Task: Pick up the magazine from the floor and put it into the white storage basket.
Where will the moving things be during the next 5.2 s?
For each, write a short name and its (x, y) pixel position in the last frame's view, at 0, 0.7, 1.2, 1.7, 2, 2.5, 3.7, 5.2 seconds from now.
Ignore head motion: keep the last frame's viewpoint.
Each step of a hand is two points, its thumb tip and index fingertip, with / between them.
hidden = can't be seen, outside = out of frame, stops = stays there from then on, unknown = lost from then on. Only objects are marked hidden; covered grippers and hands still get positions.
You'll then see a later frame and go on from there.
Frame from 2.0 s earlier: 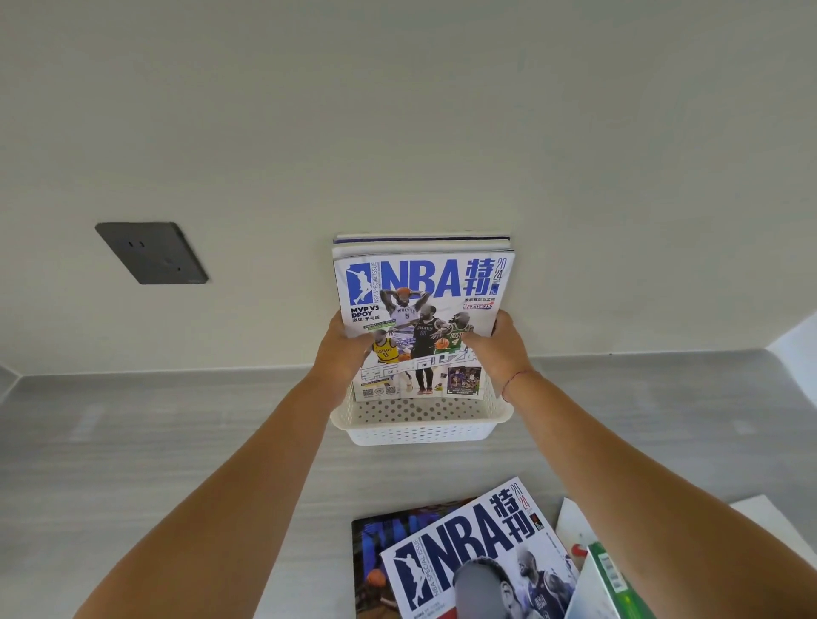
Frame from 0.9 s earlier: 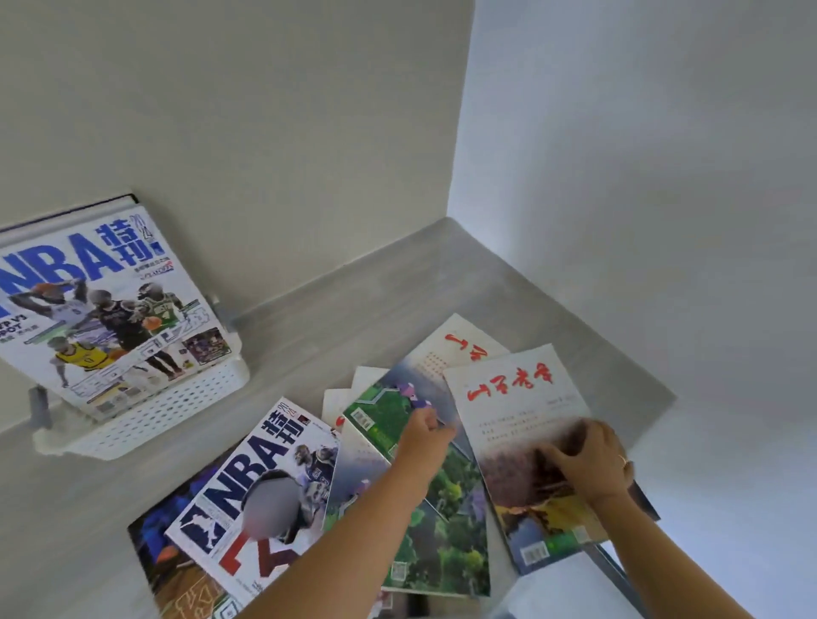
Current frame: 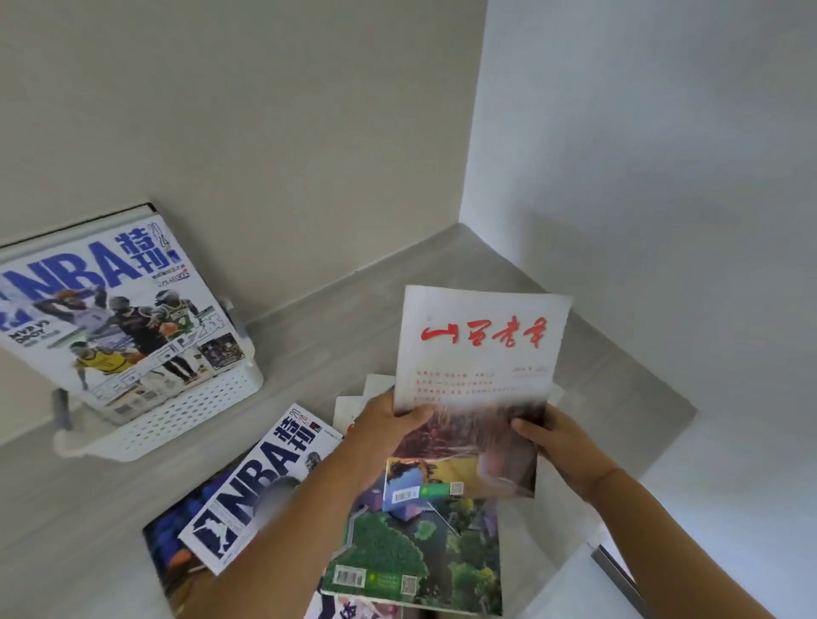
magazine with red calligraphy and autumn forest cover: (472, 398) (72, 279) (118, 320) (119, 323) (118, 324) (117, 325) (117, 325) hidden
magazine with red calligraphy and green pond cover: (415, 513) (415, 513) (415, 513) (415, 513) (415, 513) (415, 513) (441, 428) (88, 324)
left hand: (432, 408)/(433, 390) outside (43, 363)/(38, 377) (22, 370)/(33, 359) (27, 369)/(33, 369) (182, 484)/(183, 480) (395, 406)/(394, 404) (34, 379)/(28, 368)
right hand: (510, 424)/(508, 409) (184, 281)/(194, 286) (204, 307)/(215, 312) (213, 291)/(209, 298) (206, 297)/(216, 294) (355, 421)/(365, 411) (466, 480)/(485, 427) (180, 294)/(181, 298)

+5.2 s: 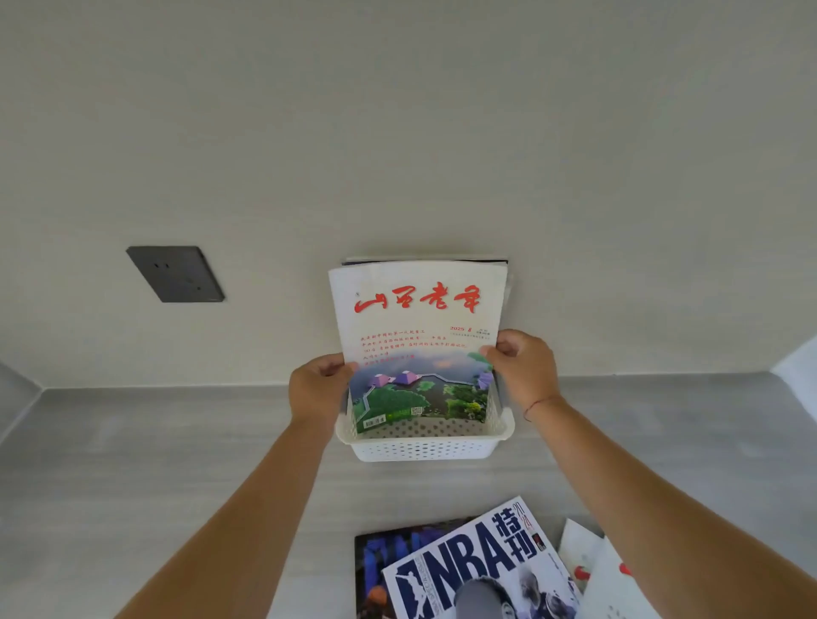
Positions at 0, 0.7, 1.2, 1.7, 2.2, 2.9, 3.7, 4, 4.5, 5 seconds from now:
magazine with red calligraphy and green pond cover: (619, 591) (619, 591) (619, 591) outside outside (505, 359) (418, 356) (424, 350) (425, 352) (427, 288)
left hand: (353, 366)/(356, 356) (354, 358)/(352, 351) (363, 426)/(352, 419) outside outside/(623, 607) (419, 376)/(422, 359) (358, 362)/(340, 361) (361, 357)/(356, 350) (362, 369)/(346, 366) (575, 616)/(565, 611)
right hand: (483, 346)/(481, 349) (491, 355)/(490, 352) (582, 470)/(592, 455) outside outside (570, 402)/(565, 402) (478, 372)/(479, 375) (482, 363)/(482, 350) (506, 383)/(519, 364) outside

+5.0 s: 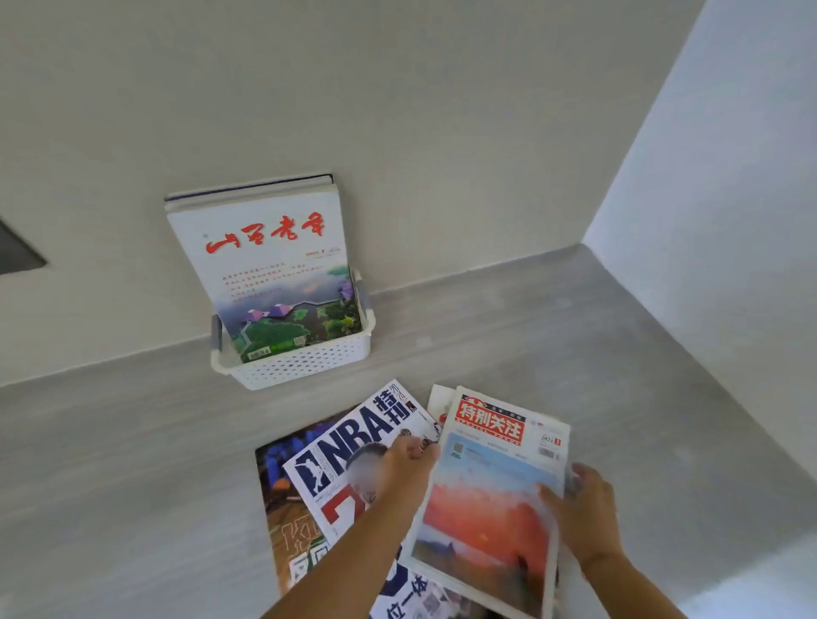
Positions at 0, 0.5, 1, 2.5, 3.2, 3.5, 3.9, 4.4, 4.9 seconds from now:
small Special Focus magazine with sunset cover: (492, 500) (494, 485) (414, 386) (284, 288) (276, 289) (276, 289) (276, 289) (276, 289) hidden
white NBA magazine with large number 3: (357, 485) (357, 485) (357, 485) (357, 485) (406, 512) (402, 520) (400, 485) (320, 339) (273, 254)
left hand: (434, 444)/(430, 444) (462, 475)/(466, 460) (352, 396)/(357, 384) (218, 299)/(212, 307) (321, 490)/(317, 503) (333, 497)/(332, 499) (351, 503)/(352, 482) (251, 383)/(249, 367) (215, 284)/(205, 268)
right hand: (537, 493)/(565, 472) (539, 488)/(546, 475) (468, 404)/(464, 411) (338, 285)/(342, 283) (443, 471)/(463, 447) (441, 481)/(459, 456) (435, 476)/(442, 470) (386, 344)/(380, 341) (336, 258)/(334, 261)

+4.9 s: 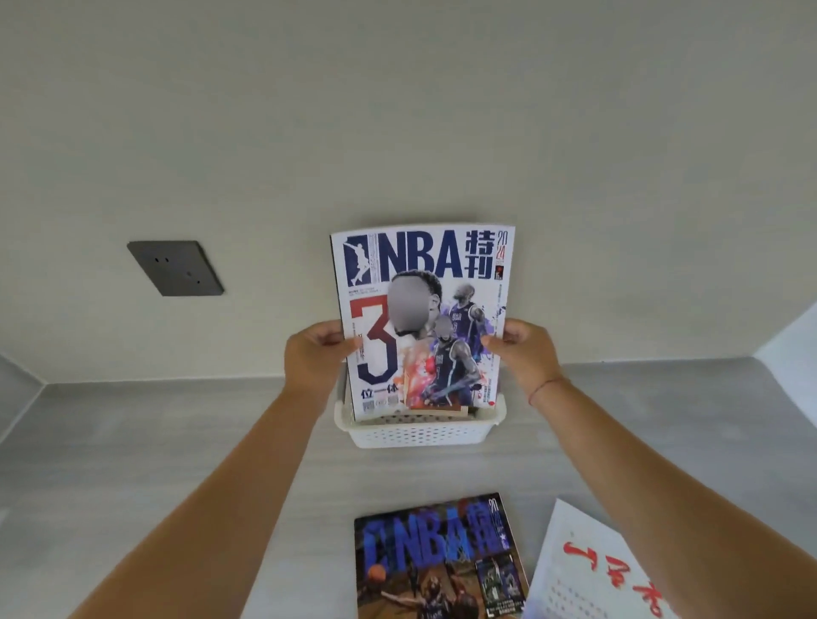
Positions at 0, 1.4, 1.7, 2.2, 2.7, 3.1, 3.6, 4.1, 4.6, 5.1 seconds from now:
white NBA magazine with large number 3: (421, 322) (418, 348) (418, 348) (418, 348) (418, 348) (418, 348) (418, 348) hidden hidden hidden
magazine with red calligraphy and purple night cover: (600, 581) (600, 581) outside outside (561, 528) (435, 331) (418, 349) stops
left hand: (361, 343)/(357, 326) (405, 467)/(391, 459) (535, 600)/(523, 599) outside (475, 504)/(481, 483) (367, 347)/(364, 339) (354, 361)/(342, 368) (360, 357)/(353, 355) (361, 358)/(357, 356) (338, 480)/(314, 477)
right hand: (482, 337)/(479, 339) (583, 525)/(608, 506) outside outside (610, 552)/(611, 558) (498, 354)/(502, 359) (471, 364)/(471, 367) (475, 346)/(478, 353) (474, 347)/(479, 344) (512, 527)/(536, 495)

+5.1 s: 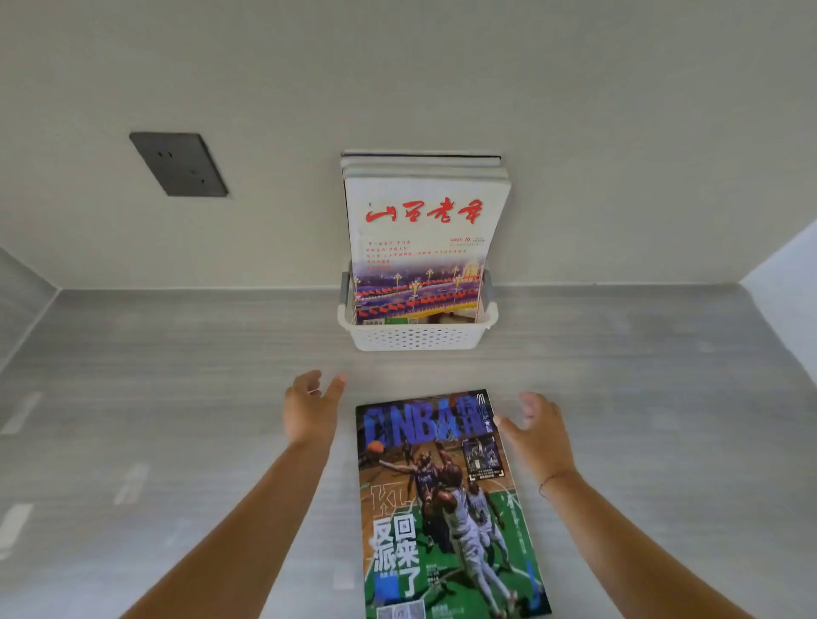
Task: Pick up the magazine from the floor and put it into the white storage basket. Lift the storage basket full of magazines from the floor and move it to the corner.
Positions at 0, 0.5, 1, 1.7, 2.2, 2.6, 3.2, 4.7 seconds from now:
dark NBA magazine with green court cover: (444, 504) (442, 505) (447, 490) (426, 291) (416, 255) (421, 265) stops
left hand: (341, 372)/(319, 372) (373, 466)/(375, 478) (398, 507)/(401, 472) (354, 308)/(362, 291) (357, 263)/(348, 265) (360, 268)/(359, 258) (358, 293)/(331, 280) (377, 278)/(341, 246)
right hand: (496, 414)/(519, 392) (484, 491)/(507, 468) (488, 494)/(498, 473) (499, 309)/(497, 303) (472, 260)/(468, 255) (475, 262)/(487, 253) (468, 296)/(501, 264) (447, 267)/(467, 241)

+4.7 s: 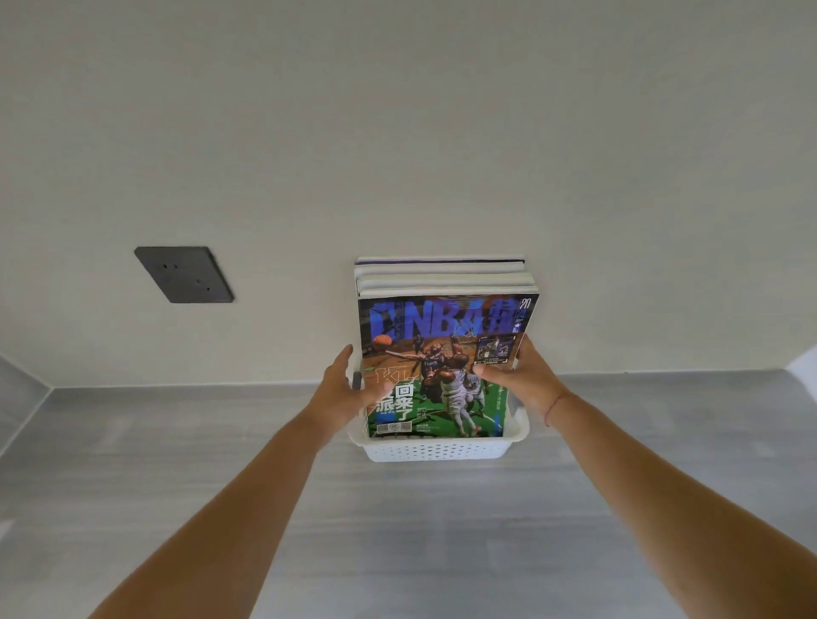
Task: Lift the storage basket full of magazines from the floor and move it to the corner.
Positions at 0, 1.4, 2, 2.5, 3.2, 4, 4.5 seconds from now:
dark NBA magazine with green court cover: (440, 368) (442, 374) (527, 455) (748, 592) outside outside outside
white perforated storage basket: (438, 448) (437, 451) (506, 535) outside outside outside outside
left hand: (393, 385)/(353, 345) (395, 410)/(381, 367) (462, 477)/(455, 423) (648, 571)/(644, 503) outside outside outside
right hand: (470, 372)/(489, 338) (472, 391)/(479, 361) (563, 484)/(574, 449) outside outside outside outside

